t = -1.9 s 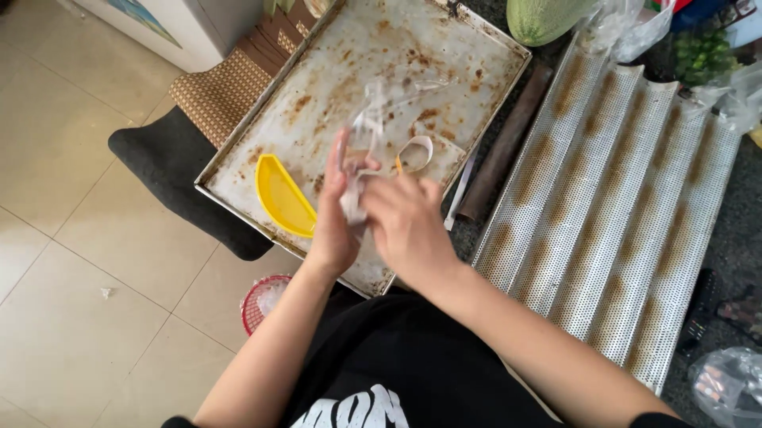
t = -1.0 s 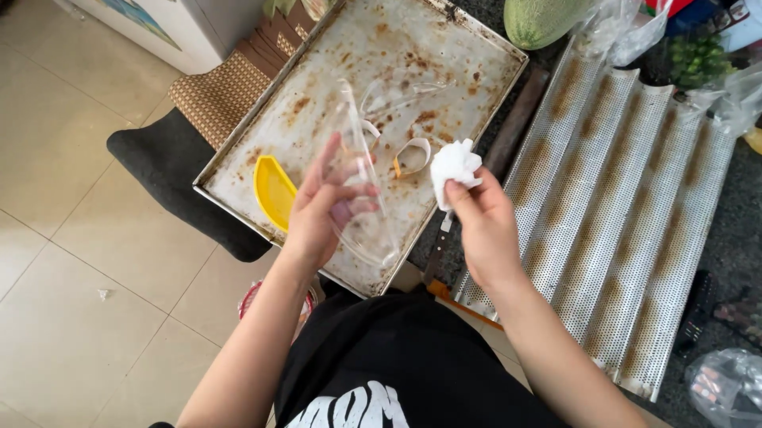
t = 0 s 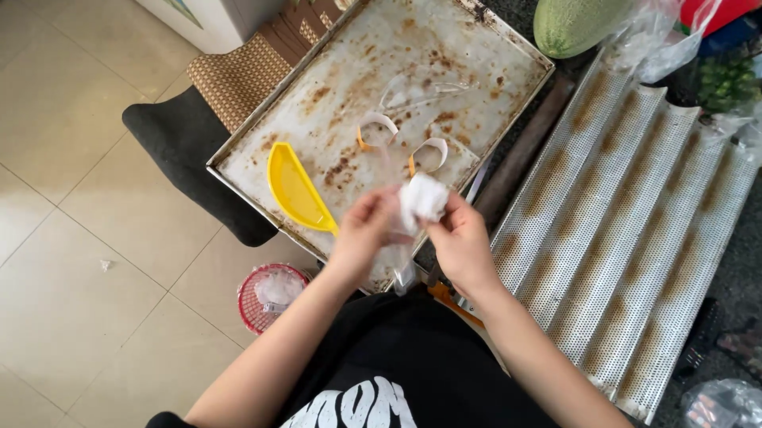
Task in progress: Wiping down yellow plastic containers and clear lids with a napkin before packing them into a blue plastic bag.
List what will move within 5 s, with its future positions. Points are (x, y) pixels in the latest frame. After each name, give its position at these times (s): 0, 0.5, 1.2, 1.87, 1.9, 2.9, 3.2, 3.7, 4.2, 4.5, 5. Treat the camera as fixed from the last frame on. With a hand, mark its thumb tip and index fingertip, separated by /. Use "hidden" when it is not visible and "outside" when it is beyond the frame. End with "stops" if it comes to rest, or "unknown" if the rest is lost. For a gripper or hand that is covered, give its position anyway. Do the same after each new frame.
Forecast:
crumpled white napkin: (423, 200) (461, 196) (478, 203) (522, 229) (521, 225) (456, 137) (415, 190) (413, 177) (406, 153) (391, 201) (425, 173)
clear plastic lid: (398, 220) (306, 199) (312, 179) stops
clear plastic lid: (424, 93) (424, 93) (424, 93) (425, 68) (426, 66) (488, 133) (468, 119) (462, 110) (462, 105) (443, 111) (424, 62)
left hand: (391, 198)/(399, 189) (311, 192)/(317, 183) (344, 159)/(361, 147) (404, 81)/(398, 78) (406, 78)/(400, 76) (421, 167)/(442, 133) (398, 155)/(414, 117) (401, 157)/(411, 113) (394, 158)/(410, 112) (378, 148)/(381, 101) (356, 120)/(362, 62)
right hand: (415, 219)/(419, 195) (452, 209)/(457, 192) (469, 213)/(476, 197) (514, 233)/(520, 222) (513, 230)/(519, 219) (462, 153)/(461, 149) (416, 206)/(411, 208) (414, 197)/(407, 200) (419, 174)/(408, 172) (402, 209)/(392, 210) (436, 196)/(431, 180)

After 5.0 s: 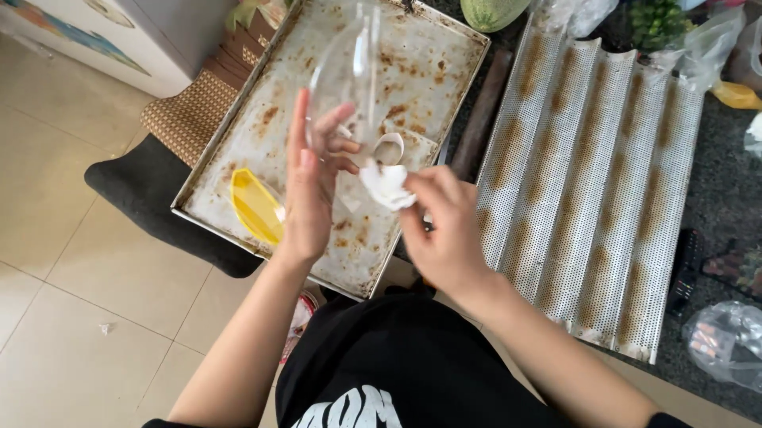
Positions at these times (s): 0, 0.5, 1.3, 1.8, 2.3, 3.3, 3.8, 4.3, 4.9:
crumpled white napkin: (387, 185) (375, 229) (392, 131) (348, 224) (381, 213) (412, 194) (425, 194) (449, 192) (433, 191)
clear plastic lid: (348, 89) (350, 114) (355, 160) (325, 166) (292, 179) (260, 204) (275, 210) stops
orange and white paper band: (333, 142) (333, 142) (333, 142) (333, 142) (333, 142) (333, 142) (333, 142) (344, 133) (346, 151)
orange and white paper band: (387, 151) (387, 151) (387, 151) (387, 151) (387, 151) (387, 151) (387, 151) (387, 151) (374, 140)
left hand: (302, 151)/(300, 89) (310, 158)/(303, 95) (374, 161)/(385, 184) (370, 165)/(381, 189) (299, 190)/(292, 189) (282, 186)/(295, 201) (285, 199)/(308, 189) (362, 155)/(370, 142) (368, 170)/(366, 166)
right hand: (404, 206)/(394, 191) (393, 234)/(388, 231) (397, 149)/(394, 128) (370, 218)/(343, 214) (391, 236)/(381, 214) (416, 211)/(407, 197) (428, 211)/(422, 195) (448, 205)/(447, 207) (434, 206)/(446, 220)

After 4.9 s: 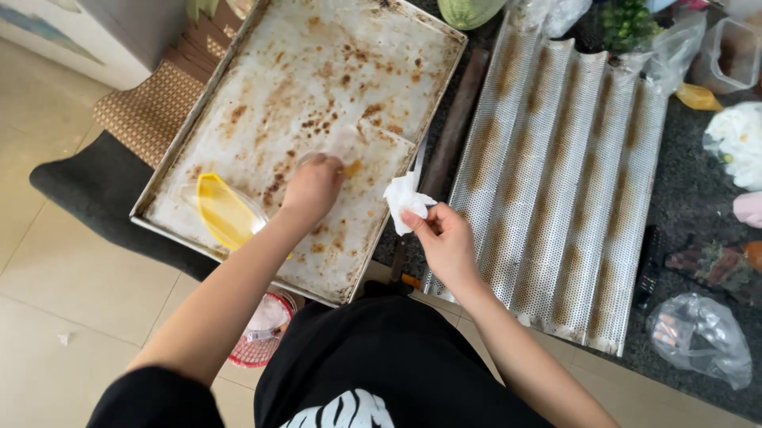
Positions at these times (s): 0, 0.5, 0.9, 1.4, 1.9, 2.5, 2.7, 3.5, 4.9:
crumpled white napkin: (406, 201) (442, 226) (477, 270) (356, 283) (224, 361) hidden hidden hidden hidden
clear plastic lid: (237, 219) (237, 219) (237, 219) (237, 219) (237, 219) (237, 219) (237, 219) (308, 180) outside
clear plastic lid: (226, 216) (226, 216) (226, 216) (226, 216) (226, 216) (226, 216) (226, 216) (305, 180) outside
yellow banana-shaped container: (230, 215) (230, 215) (230, 215) (230, 215) (230, 215) (230, 215) (230, 215) (310, 176) outside
orange and white paper band: (314, 164) (430, 230) (447, 262) outside outside outside outside outside outside
orange and white paper band: (343, 152) (413, 185) (420, 214) outside outside outside outside outside outside
left hand: (341, 177)/(338, 172) (332, 174)/(380, 204) (360, 188)/(364, 198) (138, 314)/(164, 301) outside (209, 403)/(211, 392) (278, 350)/(266, 332) (290, 170)/(290, 166) outside
right hand: (407, 216)/(420, 229) (439, 232)/(454, 242) (480, 282)/(481, 273) (368, 307)/(371, 308) (246, 361)/(240, 359) (220, 363)/(235, 353) (298, 335)/(298, 311) (573, 407)/(563, 382) outside

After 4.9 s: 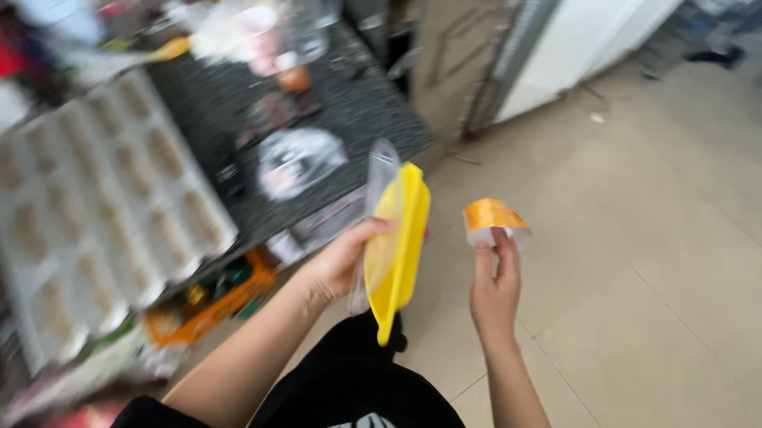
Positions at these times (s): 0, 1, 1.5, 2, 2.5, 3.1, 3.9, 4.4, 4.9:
clear plastic lid: (376, 226) (552, 11) (541, 81) (498, 102) (483, 80) (458, 90) (404, 119) (405, 142) (413, 130)
clear plastic lid: (381, 214) (548, 3) (539, 76) (496, 98) (480, 78) (456, 88) (401, 119) (403, 141) (410, 130)
yellow banana-shaped container: (399, 250) (577, 21) (562, 88) (509, 99) (492, 75) (466, 88) (413, 119) (412, 140) (421, 129)
orange and white paper band: (502, 231) (540, 157) (526, 99) (524, 120) (473, 84) (448, 112) (396, 137) hidden hidden
orange and white paper band: (491, 219) (523, 153) (510, 102) (489, 116) (466, 100) (466, 114) (412, 137) (418, 142) (425, 148)
blue plastic bag: hidden hidden hidden hidden hidden hidden (356, 83) (353, 79) (387, 78)
left hand: (398, 221)/(414, 228) (524, 48)/(533, 36) (506, 118)/(512, 117) (479, 125)/(476, 134) (470, 107)/(464, 115) (459, 117)/(448, 126) (404, 140)/(403, 146) (406, 158)/(401, 174) (413, 153)/(411, 157)
right hand: (479, 244)/(495, 228) (527, 162)/(525, 155) (533, 108)/(518, 109) (520, 116)/(508, 109) (476, 75)/(469, 76) (450, 106)/(444, 108) (371, 111)/(371, 116) (347, 87)/(350, 87) (397, 87)/(403, 91)

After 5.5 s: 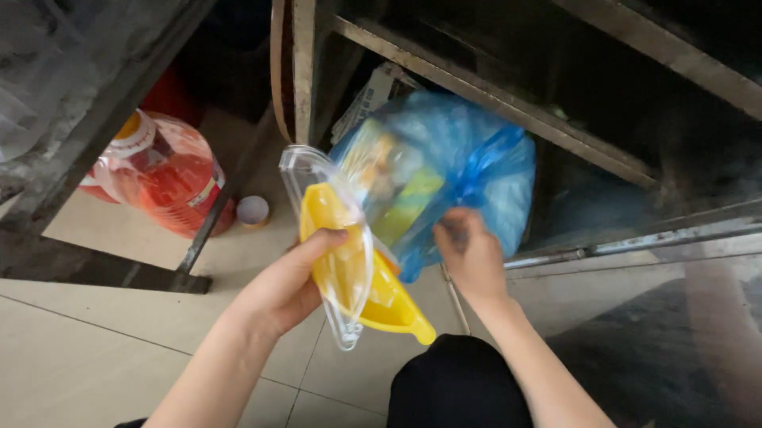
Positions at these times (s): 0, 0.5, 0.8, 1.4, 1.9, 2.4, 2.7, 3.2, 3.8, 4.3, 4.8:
clear plastic lid: (325, 250) (269, 267) (177, 398) outside outside outside outside outside outside outside outside
clear plastic lid: (335, 234) (282, 245) (197, 366) (42, 422) outside outside outside outside outside outside outside
yellow banana-shaped container: (360, 267) (308, 291) (200, 419) outside outside outside outside outside outside outside outside
orange and white paper band: (386, 258) hidden hidden hidden outside outside outside outside outside outside outside
blue plastic bag: (441, 184) (421, 245) (374, 234) (341, 254) outside outside outside outside (104, 382) (58, 419) (137, 358)
left hand: (345, 235)/(346, 227) (290, 258)/(279, 240) (184, 387)/(168, 348) outside outside outside outside outside outside outside outside
right hand: (435, 231)/(450, 220) (423, 156)/(429, 161) (372, 320)/(323, 296) (347, 272)/(312, 268) (95, 407)/(82, 383) outside/(13, 411) outside (95, 337)/(80, 328) (175, 258)/(178, 259) (146, 343)/(141, 322) (264, 279)/(298, 261)

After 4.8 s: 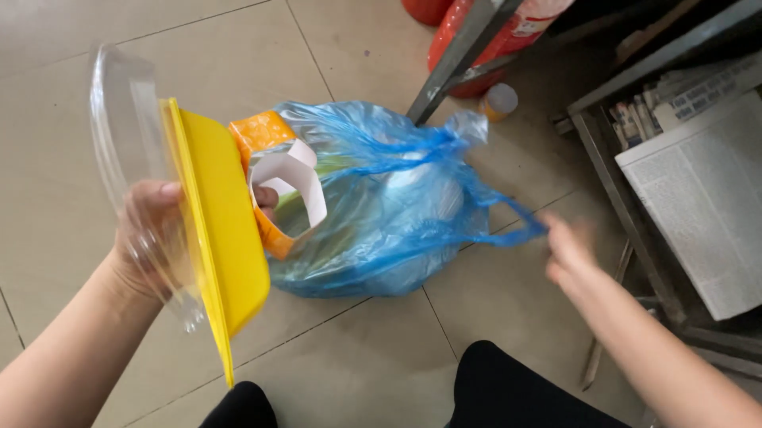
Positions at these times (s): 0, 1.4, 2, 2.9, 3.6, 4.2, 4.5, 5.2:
clear plastic lid: (152, 202) (344, 197) (284, 100) (340, 209) hidden hidden hidden hidden
clear plastic lid: (133, 178) (354, 180) (275, 80) (345, 201) hidden hidden hidden hidden
yellow banana-shaped container: (219, 232) (368, 252) (347, 161) (315, 278) (363, 183) stops
orange and white paper band: (267, 140) (428, 201) hidden hidden hidden hidden hidden hidden
orange and white paper band: (288, 204) (400, 255) hidden hidden hidden hidden hidden hidden
blue plastic bag: (375, 202) (348, 209) (340, 206) (335, 201) (334, 197) (338, 192) (323, 196) (334, 212)
left hand: (174, 188)/(247, 161) (353, 198)/(380, 208) (306, 121)/(297, 124) (324, 251)/(294, 263) (320, 209)/(269, 147) (279, 158)/(275, 160) (185, 124)/(186, 100) (331, 107)/(351, 145)
right hand: (542, 217)/(560, 222) (462, 237)/(450, 183) (432, 220)/(450, 167) (445, 285)/(456, 273) (471, 288)/(460, 274) (554, 97)/(556, 78) (555, 24)/outside (379, 115)/(370, 117)

